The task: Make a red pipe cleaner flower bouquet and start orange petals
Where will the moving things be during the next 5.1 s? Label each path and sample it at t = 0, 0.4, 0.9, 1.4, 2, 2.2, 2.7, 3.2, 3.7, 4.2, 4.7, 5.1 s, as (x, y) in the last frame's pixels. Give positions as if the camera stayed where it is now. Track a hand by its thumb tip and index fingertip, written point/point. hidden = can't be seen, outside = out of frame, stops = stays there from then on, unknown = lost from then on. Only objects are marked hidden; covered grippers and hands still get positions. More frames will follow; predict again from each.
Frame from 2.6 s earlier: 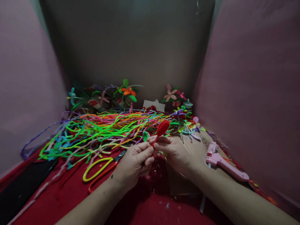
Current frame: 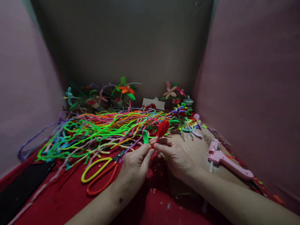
left hand: (154, 151)/(155, 159) (154, 146)/(150, 157) (154, 148)/(156, 158) (151, 151)/(152, 157) (154, 148)/(154, 161) (154, 150)/(155, 161) (152, 153)/(154, 156) (152, 153)/(153, 156) (156, 147)/(151, 159) (153, 150)/(153, 160) (153, 153)/(154, 149) (151, 150)/(153, 156)

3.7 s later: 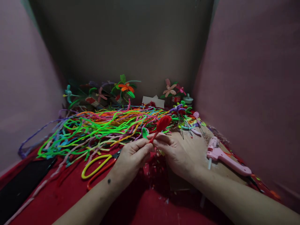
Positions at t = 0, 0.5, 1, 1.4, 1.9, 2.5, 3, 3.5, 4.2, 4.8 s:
left hand: (155, 144)/(150, 155) (152, 147)/(152, 156) (152, 150)/(153, 146) (150, 147)/(152, 152) (153, 143)/(152, 153) (155, 145)/(157, 153) (150, 147)/(153, 151) (153, 144)/(150, 154) (154, 146)/(157, 155) (153, 145)/(150, 154)
right hand: (154, 142)/(152, 141) (154, 146)/(150, 142) (156, 143)/(153, 141) (154, 144)/(149, 140) (154, 145)/(146, 137) (155, 144)/(148, 139) (154, 145)/(147, 142) (155, 145)/(150, 142) (155, 145)/(153, 144) (153, 146)/(152, 145)

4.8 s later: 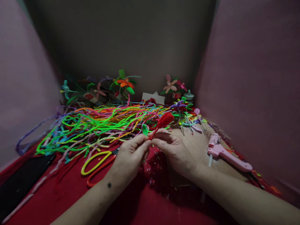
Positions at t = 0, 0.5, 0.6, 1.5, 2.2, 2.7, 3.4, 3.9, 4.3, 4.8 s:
right hand: (153, 143)/(152, 142) (155, 142)/(152, 137) (155, 144)/(151, 137) (154, 142)/(152, 138) (155, 142)/(150, 134) (155, 141)/(154, 138) (154, 140)/(148, 138) (154, 141)/(151, 140) stops

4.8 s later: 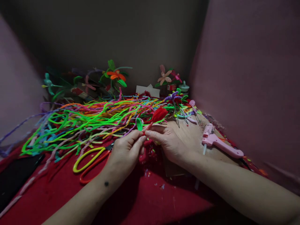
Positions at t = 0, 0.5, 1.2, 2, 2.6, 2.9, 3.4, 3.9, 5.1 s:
right hand: (146, 134)/(145, 135) (146, 133)/(144, 133) (147, 134)/(143, 133) (146, 134)/(145, 133) (148, 133)/(141, 130) (148, 133)/(140, 130) (146, 134)/(144, 133) (147, 133)/(140, 129) (145, 136)/(141, 135)

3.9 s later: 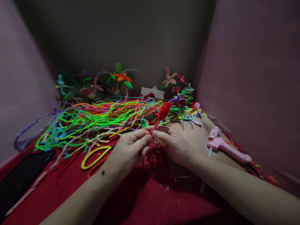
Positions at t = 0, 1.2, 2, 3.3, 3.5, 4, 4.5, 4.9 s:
red pipe cleaner flower: (162, 116) (162, 116) (163, 117) (165, 121) (165, 120) (159, 116) (163, 117) (164, 119)
left hand: (154, 135)/(155, 141) (152, 135)/(151, 144) (151, 136)/(153, 143) (148, 140)/(149, 138) (147, 140)/(150, 137) (148, 136)/(148, 139) (153, 137)/(151, 145) (149, 140)/(151, 141)
right hand: (154, 133)/(147, 129) (152, 136)/(148, 135) (154, 136)/(149, 134) (153, 133)/(153, 136) (153, 133)/(153, 138) (151, 134)/(149, 134) (155, 134)/(152, 132) (154, 134)/(153, 133)

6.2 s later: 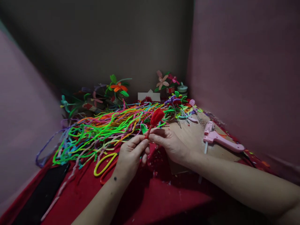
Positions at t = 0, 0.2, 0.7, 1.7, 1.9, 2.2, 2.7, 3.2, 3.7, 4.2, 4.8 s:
left hand: (150, 141)/(150, 144) (150, 140)/(150, 144) (149, 141)/(151, 143) (152, 142)/(150, 150) (150, 143)/(150, 149) (149, 141)/(150, 145) (150, 140)/(150, 145) (150, 142)/(151, 148) (149, 146)/(149, 144) (148, 143)/(149, 145) (149, 140)/(147, 145)
right hand: (150, 138)/(150, 136) (150, 139)/(149, 137) (150, 141)/(149, 139) (150, 139)/(147, 139) (150, 140)/(149, 138) (149, 137)/(146, 141) (150, 138)/(146, 140) (151, 138)/(149, 139) (149, 139)/(149, 142) (149, 141)/(145, 143) (149, 141)/(143, 136)

